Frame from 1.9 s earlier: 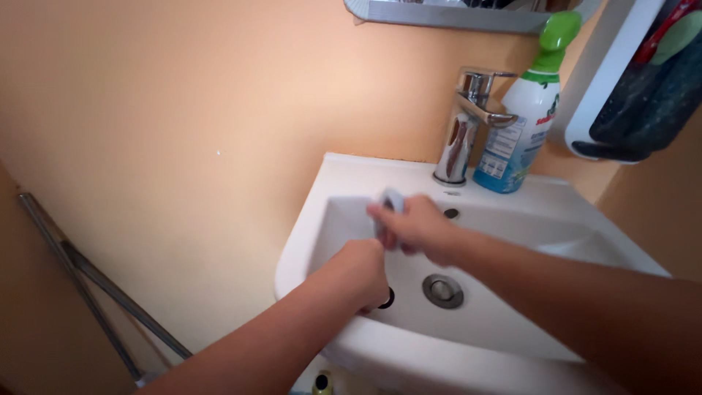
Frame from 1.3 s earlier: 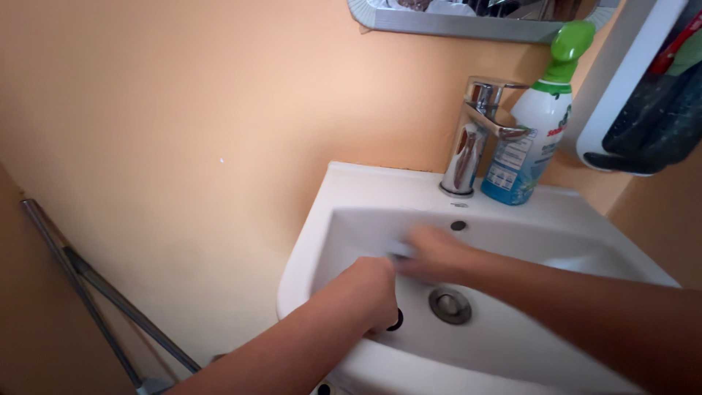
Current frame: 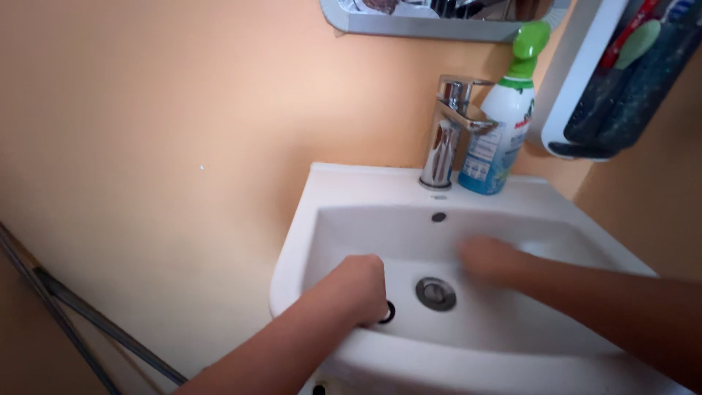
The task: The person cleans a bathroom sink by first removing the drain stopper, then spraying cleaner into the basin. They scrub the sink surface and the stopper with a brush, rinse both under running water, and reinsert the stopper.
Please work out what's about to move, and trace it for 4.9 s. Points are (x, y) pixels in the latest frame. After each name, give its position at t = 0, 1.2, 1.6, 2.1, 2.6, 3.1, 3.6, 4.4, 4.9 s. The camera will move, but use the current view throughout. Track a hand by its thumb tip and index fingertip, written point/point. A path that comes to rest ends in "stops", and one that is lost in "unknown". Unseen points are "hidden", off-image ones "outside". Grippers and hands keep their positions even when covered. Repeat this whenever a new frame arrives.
gray scrub brush with white bristles: hidden (457, 309) (474, 305) (447, 311) (463, 277) (447, 285) (437, 261) (445, 271) (479, 275)
small black ring-shaped stopper: (387, 313) (388, 293) (387, 284) (387, 272) (412, 267) (406, 259) (406, 258) (407, 257) (429, 262)
left hand: (365, 309)/(364, 303) (377, 296)/(388, 284) (395, 298)/(391, 291) (391, 289)/(386, 271) (410, 274)/(414, 264) (413, 268)/(416, 259) (420, 252)/(422, 254) (422, 241)/(416, 255) (423, 267)/(429, 258)
right hand: (464, 273)/(466, 262) (426, 306)/(455, 307) (426, 300)/(448, 294) (416, 285)/(438, 302) (441, 266)/(454, 278) (442, 282)/(442, 285) (442, 265)/(440, 269) (448, 283)/(447, 282) (467, 278)/(468, 280)

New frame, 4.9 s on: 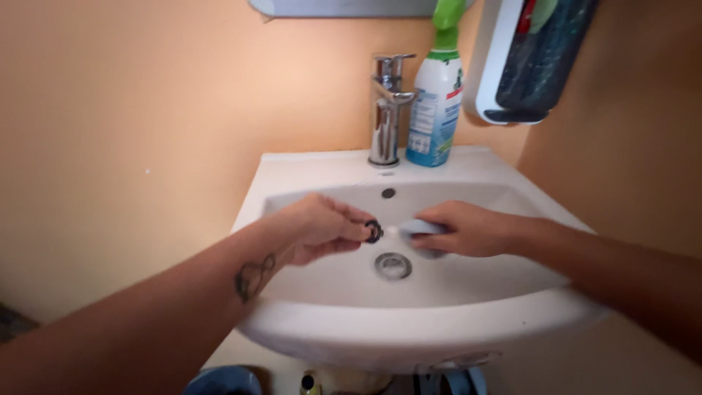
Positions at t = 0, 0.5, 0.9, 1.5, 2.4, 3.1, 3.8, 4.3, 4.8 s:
gray scrub brush with white bristles: (419, 235) (410, 233) (386, 210) (408, 234) (409, 233) (434, 241) (418, 275) (442, 261) (409, 223)
small black ring-shaped stopper: (373, 230) (371, 233) (372, 239) (364, 223) (373, 213) (360, 216) (360, 218) (366, 221) (369, 228)
left hand: (368, 235)/(374, 227) (366, 233)/(369, 226) (367, 231)/(369, 224) (358, 220)/(360, 214) (366, 209)/(372, 205) (356, 205)/(363, 213) (357, 202)/(357, 218) (367, 221)/(370, 218) (369, 226)/(368, 229)
right hand: (409, 239)/(412, 241) (399, 232)/(406, 236) (399, 221)/(398, 223) (396, 235)/(405, 240) (400, 239)/(406, 241) (420, 252)/(433, 244) (438, 178)/(457, 182) (440, 265)/(435, 258) (412, 209)/(416, 226)

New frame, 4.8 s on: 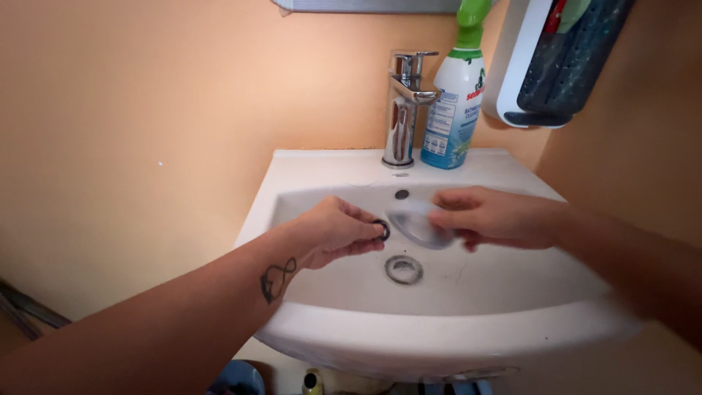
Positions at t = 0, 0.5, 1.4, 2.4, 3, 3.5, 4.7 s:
gray scrub brush with white bristles: (422, 228) (397, 223) (441, 247) (405, 269) stops
small black ring-shaped stopper: (380, 230) (381, 227) (383, 221) (400, 230) (407, 232) (404, 223) (410, 224)
chrome faucet lever: (410, 57) (410, 57) (410, 57) (404, 39) (412, 36) stops
left hand: (380, 229)/(379, 231) (377, 228)/(383, 226) (378, 222)/(384, 224) (401, 224)/(401, 231) (409, 231)/(409, 230) (413, 228)/(409, 229) (405, 212)/(409, 219)
right hand: (426, 214)/(430, 231) (430, 215)/(430, 230) (444, 240)/(453, 253) (407, 19)/(415, 21) (398, 174)/(387, 177) (406, 172)/(397, 188) (416, 210)/(413, 212)

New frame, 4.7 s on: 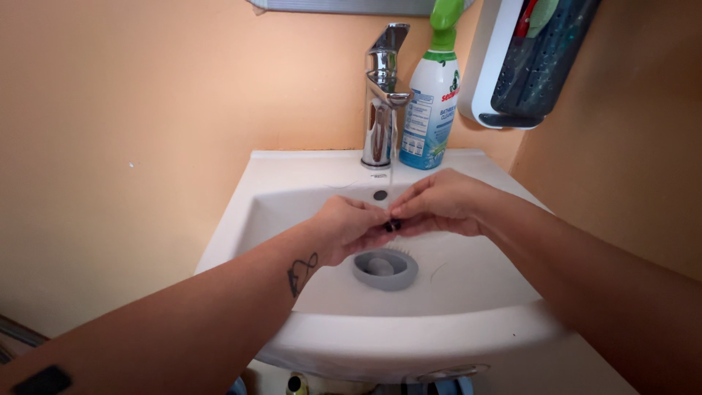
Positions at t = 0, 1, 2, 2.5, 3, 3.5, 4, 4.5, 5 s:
small black ring-shaped stopper: (393, 224) (403, 233) hidden hidden (387, 205) (386, 212) (381, 197) stops
left hand: (387, 211)/(391, 219) (391, 236)/(400, 226) (334, 247)/(336, 248) (342, 240)/(341, 241) (393, 203)/(396, 203) (389, 211)/(383, 214) (384, 207)/(376, 213) (379, 198)/(366, 209) (384, 212)/(374, 214)
right hand: (398, 210)/(395, 212) (409, 133)/(396, 145) (372, 144)/(358, 155) (381, 147)/(369, 142) (417, 145)/(405, 150) (392, 212)/(392, 205) (387, 200)/(393, 198) (389, 200)/(414, 185) (386, 298)/(391, 281)

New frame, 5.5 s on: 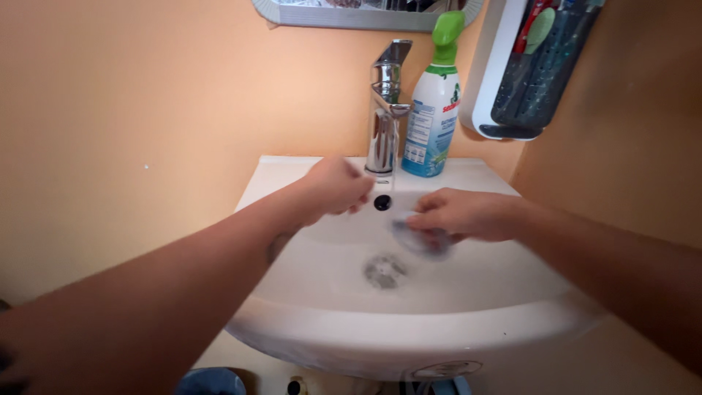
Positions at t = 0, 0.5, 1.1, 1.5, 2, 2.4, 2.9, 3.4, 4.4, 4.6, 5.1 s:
gray scrub brush with white bristles: (422, 238) (352, 284) (446, 275) (489, 270) (437, 248) (409, 231) (405, 228) (406, 226) (411, 232) (459, 239) (457, 275)
left hand: (372, 180)/(363, 200) (294, 232)/(296, 241) (365, 262)/(361, 264) (371, 276)/(379, 280) (382, 273)/(385, 268) (380, 269)/(389, 258) (381, 268)/(394, 257) (389, 274)/(394, 257) (406, 244)/(405, 240) (407, 214)/(402, 227) (406, 199)/(400, 229)
right hand: (407, 220)/(417, 233) (337, 301)/(364, 288) (422, 291)/(437, 273) (458, 264)/(477, 262) (440, 231)/(440, 242) (419, 215)/(402, 220) (415, 209)/(400, 217) (414, 206)/(399, 213) (416, 209)/(417, 228) (445, 227)/(465, 237) (471, 301)/(457, 271)

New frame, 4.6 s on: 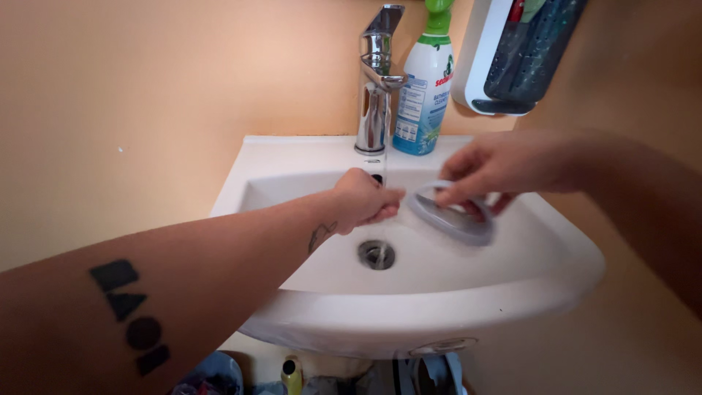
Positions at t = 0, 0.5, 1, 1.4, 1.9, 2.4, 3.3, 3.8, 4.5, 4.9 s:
gray scrub brush with white bristles: (450, 215) (446, 251) (489, 282) (471, 241) (450, 261) (355, 237) (324, 255) (331, 236) (372, 181) (382, 180)
left hand: (395, 192)/(391, 205) (395, 176)/(389, 206) (558, 232)/(509, 281) (519, 291)/(521, 288) (303, 262)/(296, 246) (286, 227)/(294, 224) (266, 199)/(286, 187) (263, 180)/(277, 175) (265, 184)/(278, 180) (267, 187)/(279, 185)
right hand: (435, 203)/(455, 213) (461, 277)/(447, 247) (502, 263)/(497, 272) (487, 266)/(487, 273) (451, 284)/(477, 282) (338, 257)/(351, 246) (316, 258)/(332, 250) (304, 251)/(321, 242) (368, 143)/(383, 169) (372, 139)/(388, 166)

